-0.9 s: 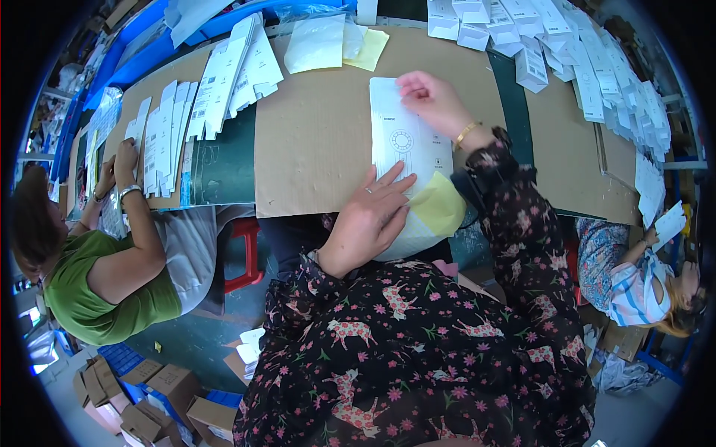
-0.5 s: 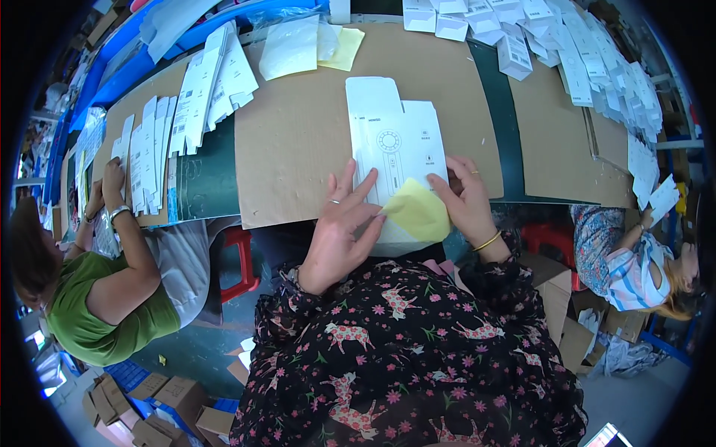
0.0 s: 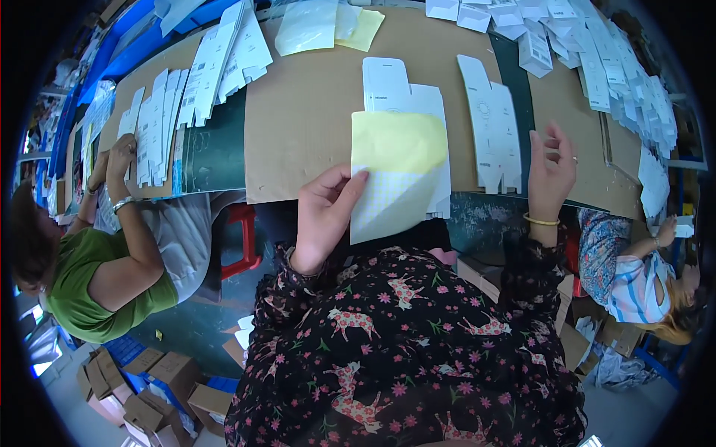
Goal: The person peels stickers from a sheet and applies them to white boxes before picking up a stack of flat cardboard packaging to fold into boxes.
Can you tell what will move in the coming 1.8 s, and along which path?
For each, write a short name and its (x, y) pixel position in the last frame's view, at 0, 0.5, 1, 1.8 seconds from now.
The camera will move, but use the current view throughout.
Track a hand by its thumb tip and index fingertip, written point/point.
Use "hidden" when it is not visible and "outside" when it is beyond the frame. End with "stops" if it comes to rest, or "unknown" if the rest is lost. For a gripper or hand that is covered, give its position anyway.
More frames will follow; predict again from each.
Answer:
yellow sticker sheet: (396, 173) (398, 182) (403, 177) (416, 191)
small round sticker: hidden (381, 176) (383, 172) (384, 87)
left hand: (362, 176)/(370, 172) (375, 186)/(378, 185) (379, 181)/(381, 182) (390, 189)/(388, 184)
right hand: (528, 134)/(534, 120) (395, 177)/(388, 165) (397, 174)/(395, 167) (384, 85)/(389, 85)

